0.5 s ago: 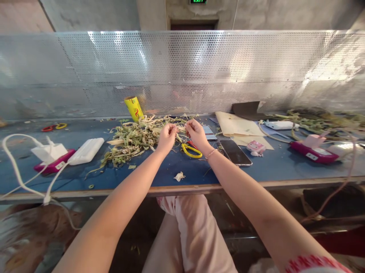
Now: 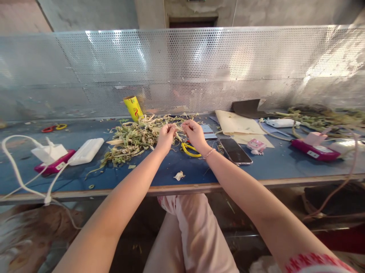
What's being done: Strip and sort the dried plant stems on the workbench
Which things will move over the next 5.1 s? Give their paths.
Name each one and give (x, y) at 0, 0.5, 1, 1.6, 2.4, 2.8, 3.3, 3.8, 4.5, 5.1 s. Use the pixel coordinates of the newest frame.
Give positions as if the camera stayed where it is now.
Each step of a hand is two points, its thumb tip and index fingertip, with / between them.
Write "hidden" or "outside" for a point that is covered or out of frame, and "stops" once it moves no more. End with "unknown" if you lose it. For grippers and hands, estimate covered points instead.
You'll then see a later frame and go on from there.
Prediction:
left hand: (174, 126)/(174, 128) (176, 126)/(175, 128) (178, 128)/(177, 130) (179, 126)/(177, 130) (174, 125)/(173, 129) (177, 125)/(175, 130) (175, 126)/(175, 129) (181, 127)/(177, 127) (182, 129)/(179, 129) (179, 125)/(177, 132)

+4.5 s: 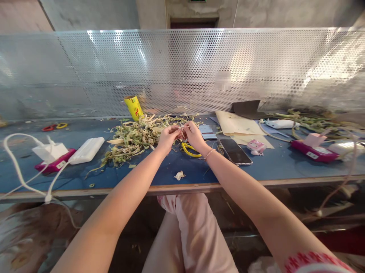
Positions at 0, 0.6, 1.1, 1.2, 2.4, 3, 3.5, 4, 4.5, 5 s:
left hand: (183, 129)/(179, 129) (180, 125)/(178, 131) (177, 125)/(174, 131) (176, 125)/(174, 131) unknown
right hand: (182, 125)/(184, 129) (181, 127)/(183, 129) (179, 129)/(181, 132) (179, 130)/(180, 132) (178, 129)/(182, 130) (184, 125)/(187, 128) (180, 125)/(183, 128) (177, 127)/(181, 132) (177, 132)/(179, 133) (179, 135)/(180, 135)

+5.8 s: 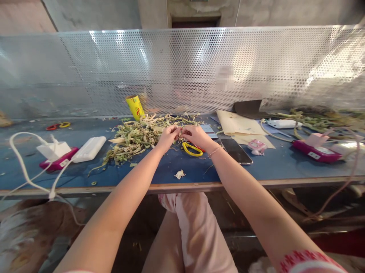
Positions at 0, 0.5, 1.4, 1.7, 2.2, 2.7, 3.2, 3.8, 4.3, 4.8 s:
right hand: (181, 136)/(184, 137) (185, 131)/(186, 135) (186, 136)/(184, 138) (186, 132)/(186, 133) stops

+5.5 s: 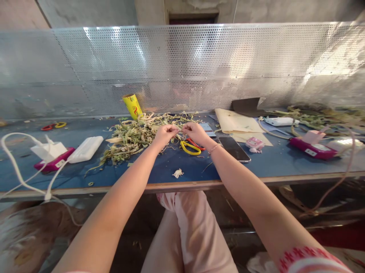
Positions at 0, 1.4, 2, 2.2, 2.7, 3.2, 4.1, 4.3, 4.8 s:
thin dried plant stem: (180, 131) (179, 131) (179, 132) (179, 132) (178, 131) (180, 127) stops
right hand: (182, 131)/(183, 134) (181, 134)/(181, 135) (180, 132)/(183, 136) (181, 131)/(185, 136) (180, 129)/(182, 134) (180, 127)/(182, 127) (182, 122)/(186, 125) stops

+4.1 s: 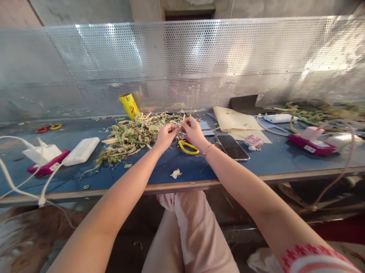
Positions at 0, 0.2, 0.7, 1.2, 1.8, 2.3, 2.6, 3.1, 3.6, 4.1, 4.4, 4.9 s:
thin dried plant stem: (181, 124) (182, 124) (180, 126) (178, 126) (179, 125) (178, 125) (179, 126) (180, 125) (181, 125) (173, 127) stops
left hand: (181, 129)/(178, 131) (180, 130)/(179, 130) (178, 132)/(178, 130) (176, 124)/(173, 132) (177, 127)/(175, 135) (175, 124)/(174, 131) (175, 123)/(173, 131) (180, 127)/(179, 130) (181, 129)/(178, 130) (173, 122)/(171, 131) (173, 122)/(170, 130) (176, 124)/(173, 130)
right hand: (180, 121)/(183, 124) (181, 122)/(184, 124) (179, 122)/(183, 125) (178, 124)/(182, 127) (179, 124)/(182, 126) (178, 120)/(183, 124) (178, 119)/(183, 124) (180, 120)/(183, 124) (180, 120)/(184, 124) (172, 127)/(178, 129) (173, 125)/(179, 129) (176, 122)/(182, 127)

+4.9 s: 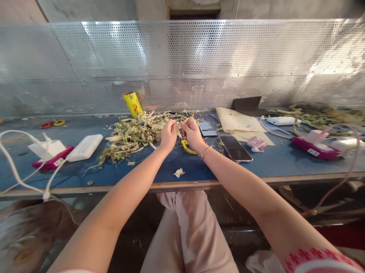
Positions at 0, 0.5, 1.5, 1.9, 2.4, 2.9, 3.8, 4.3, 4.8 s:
thin dried plant stem: (179, 124) (178, 124) (180, 125) (181, 124) (195, 120) (187, 127) (184, 132) stops
left hand: (179, 122)/(176, 129) (172, 119)/(173, 126) (178, 126)/(178, 123) (177, 124)/(176, 123) (143, 119)/(144, 120) (140, 117)/(139, 116) (153, 138)/(157, 134) (148, 125)/(151, 126) (125, 115)/(127, 110)
right hand: (180, 121)/(185, 126) (178, 123)/(181, 124) (180, 122)/(181, 125) (182, 121)/(182, 124) (195, 117)/(196, 118) (185, 129)/(184, 127) (186, 130)/(183, 134) stops

